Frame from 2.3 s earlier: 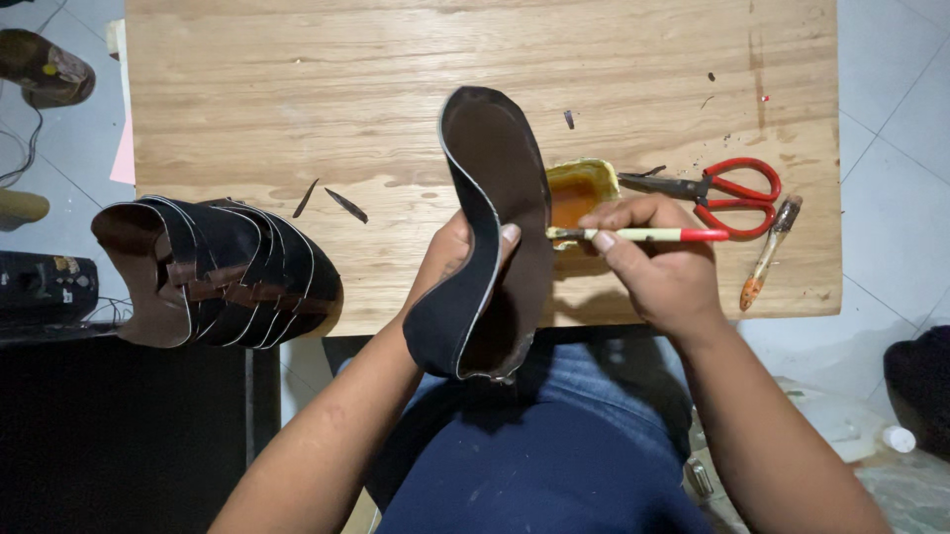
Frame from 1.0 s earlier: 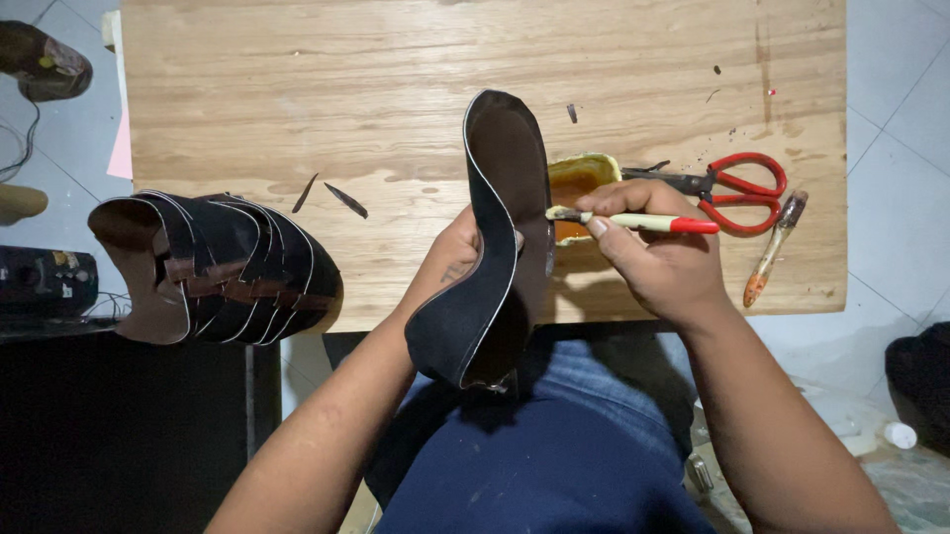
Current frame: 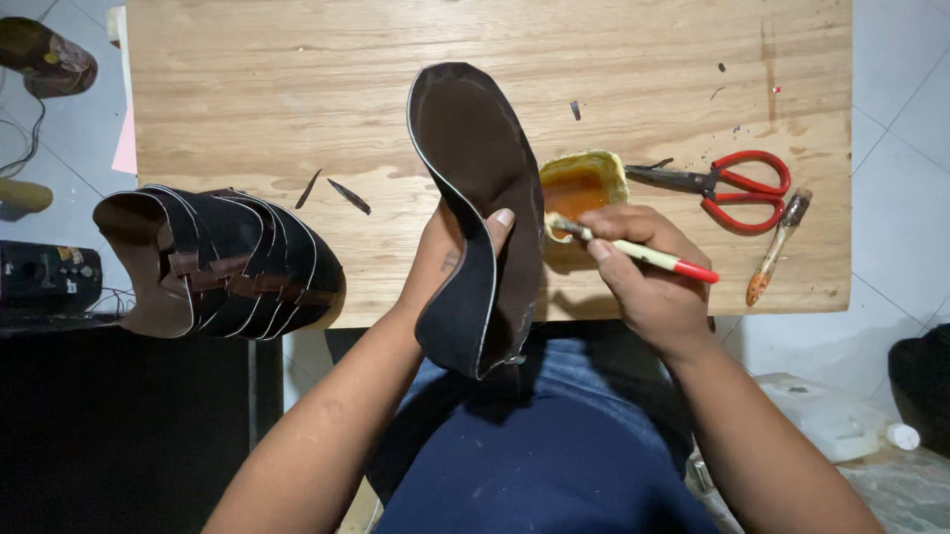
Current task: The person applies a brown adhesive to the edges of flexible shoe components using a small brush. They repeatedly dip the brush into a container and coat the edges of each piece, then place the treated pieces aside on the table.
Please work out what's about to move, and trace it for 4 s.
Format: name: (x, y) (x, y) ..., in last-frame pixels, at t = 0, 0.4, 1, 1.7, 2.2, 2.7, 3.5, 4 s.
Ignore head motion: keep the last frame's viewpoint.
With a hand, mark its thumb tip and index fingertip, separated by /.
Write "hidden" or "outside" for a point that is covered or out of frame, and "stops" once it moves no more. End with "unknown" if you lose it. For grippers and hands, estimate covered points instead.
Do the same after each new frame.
black leather shoe upper with brown lining: (481, 223) (475, 208) (480, 208) (480, 223) (456, 219) (459, 240) (476, 193) (456, 207)
small brush with cream and red handle: (635, 249) (623, 262) (605, 276) (627, 227) (601, 276) (592, 292) (674, 243) (696, 192)
left hand: (506, 215)/(502, 183) (511, 227)/(500, 210) (513, 227)/(501, 209) (520, 267)/(523, 219) (490, 238)/(484, 209) (488, 230)/(494, 217) (489, 235)/(498, 237) (487, 255)/(503, 232)
right hand: (599, 249)/(600, 233) (589, 262)/(586, 248) (576, 275)/(574, 260) (592, 229)/(593, 207) (568, 276)/(569, 257) (564, 286)/(562, 271) (634, 241)/(636, 229) (686, 170)/(671, 179)

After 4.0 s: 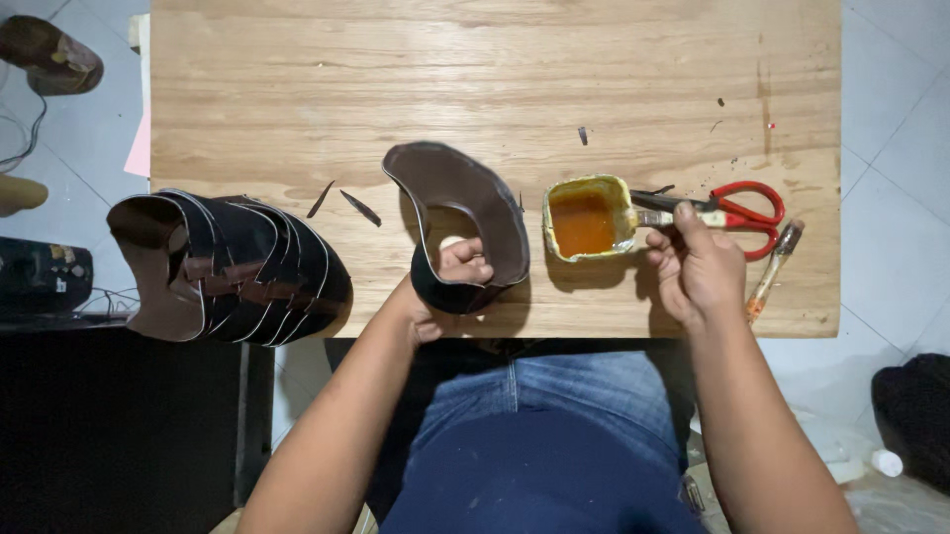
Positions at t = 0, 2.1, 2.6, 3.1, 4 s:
black leather shoe upper with brown lining: (160, 266) (160, 266) (160, 266) (160, 266) (350, 191)
left hand: (491, 270)/(507, 248) (496, 211)/(494, 201) (491, 205)/(488, 194) (460, 259)/(448, 240) (436, 301)/(443, 263)

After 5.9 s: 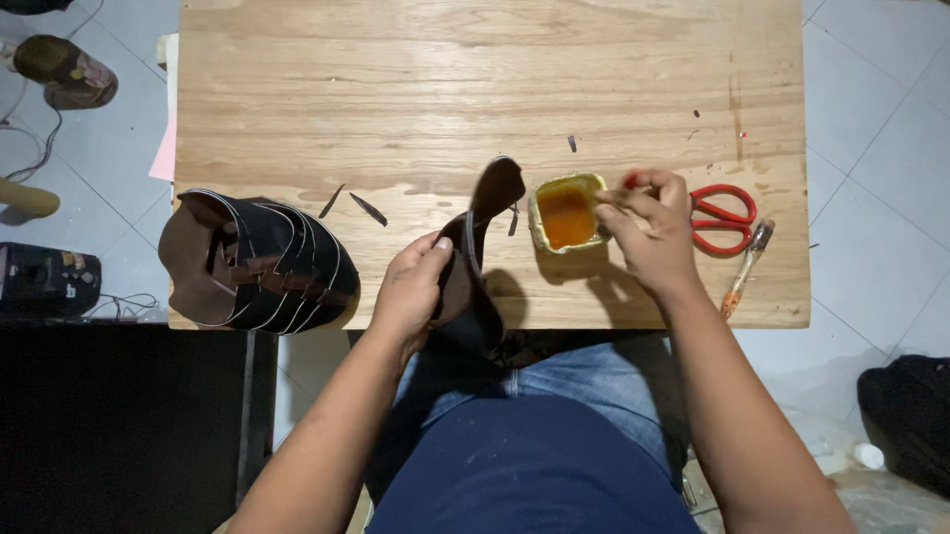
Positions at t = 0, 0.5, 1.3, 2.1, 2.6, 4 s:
black leather shoe upper with brown lining: (475, 260) (481, 233) (468, 203) (502, 186) (500, 197) (524, 238)
small brush with cream and red handle: (620, 193) (597, 201) (641, 215) (588, 222) (587, 224) (596, 224)
left hand: (448, 245)/(464, 230) (448, 277)/(459, 230) (469, 242)/(481, 234) (504, 236)/(516, 217) (505, 239)/(518, 222) (509, 237)/(522, 211)
right hand: (607, 209)/(618, 187) (575, 209)/(588, 194) (616, 223)/(623, 205) (566, 234)/(568, 215) (565, 232)/(566, 215) (576, 235)/(574, 219)

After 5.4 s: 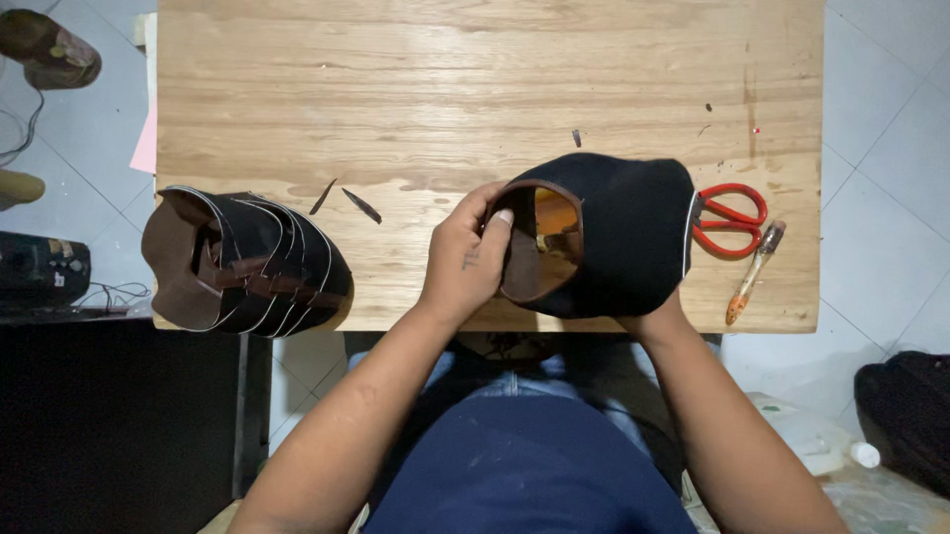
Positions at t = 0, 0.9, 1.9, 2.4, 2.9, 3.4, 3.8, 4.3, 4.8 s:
black leather shoe upper with brown lining: (594, 237) (487, 223) (440, 194) (536, 201) (530, 210) (500, 217) (494, 229) (498, 239) (503, 295)
small brush with cream and red handle: (555, 245) (572, 261) (609, 216) (619, 189) (603, 207) (592, 220) (608, 211) (609, 219) (626, 208)
left hand: (507, 216)/(515, 191) (493, 203)/(493, 172) (495, 174)/(482, 106) (512, 193)/(508, 164) (514, 188)/(508, 157) (515, 167)/(507, 142) (523, 179)/(524, 164) (526, 196)/(522, 174) (521, 244)/(498, 187)
right hand: (567, 245)/(570, 217) (548, 269)/(548, 253) (590, 223)/(595, 212) (589, 204)/(588, 189) (575, 223)/(571, 209) (566, 233)/(566, 220) (580, 225)/(580, 213) (580, 226)/(583, 214) (596, 217)/(599, 206)

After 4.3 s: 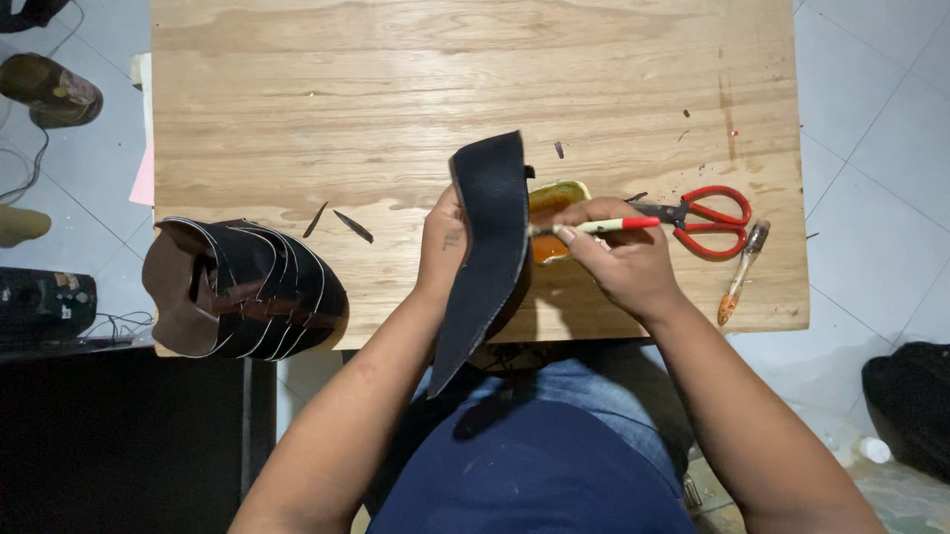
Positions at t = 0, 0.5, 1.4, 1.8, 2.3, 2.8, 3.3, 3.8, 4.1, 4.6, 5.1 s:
black leather shoe upper with brown lining: (487, 252) (494, 307) (487, 263) (507, 265) (509, 267) (491, 258) (484, 252) (495, 253) (480, 251) (480, 250) (468, 246)
small brush with cream and red handle: (594, 227) (612, 216) (640, 234) (610, 224) (598, 227) (606, 231) (617, 235) (604, 240) (603, 249) (600, 240) (606, 220)
left hand: (512, 209)/(507, 188) (509, 256)/(484, 202) (498, 263)/(496, 219) (514, 268)/(512, 214) (516, 266)/(517, 219) (515, 249)/(517, 228) (490, 233)/(504, 221) (498, 239)/(505, 211) (492, 236)/(498, 220) (504, 244)/(504, 229) (481, 243)/(473, 205)
right hand: (566, 236)/(568, 224) (583, 226)/(586, 215) (610, 239)/(614, 227) (582, 225)/(585, 215) (570, 229)/(571, 212) (582, 240)/(581, 224) (593, 242)/(591, 231) (584, 247)/(581, 232) (580, 255)/(577, 244) (574, 245)/(573, 234) (582, 228)/(584, 215)

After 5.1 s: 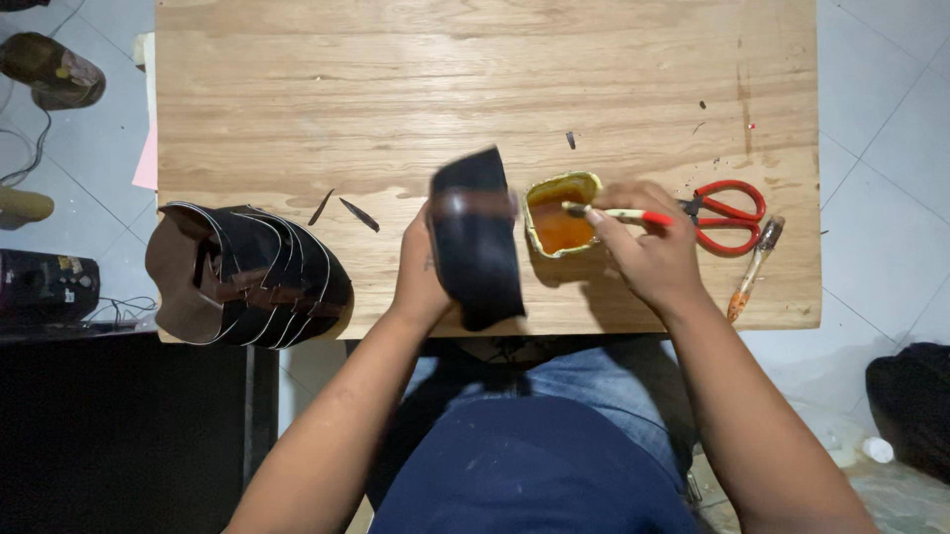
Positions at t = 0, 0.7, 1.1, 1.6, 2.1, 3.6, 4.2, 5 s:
black leather shoe upper with brown lining: (477, 237) (479, 248) (493, 237) (483, 236) (485, 234) (465, 292) stops
small brush with cream and red handle: (617, 214) (644, 224) (622, 224) (628, 232) (627, 229) (641, 238) (618, 238) (617, 210)
left hand: (490, 235)/(482, 196) (505, 233)/(500, 206) (514, 232)/(513, 224) (518, 243)/(513, 196) (514, 235)/(524, 214) (518, 267)/(526, 285) (519, 279)/(527, 303) (476, 258)/(486, 215)
right hand: (592, 221)/(595, 208) (616, 224)/(615, 220) (597, 229)/(596, 220) (606, 231)/(606, 226) (605, 234)/(610, 226) (616, 242)/(622, 233) (594, 244)/(600, 232) (594, 217)/(604, 202)

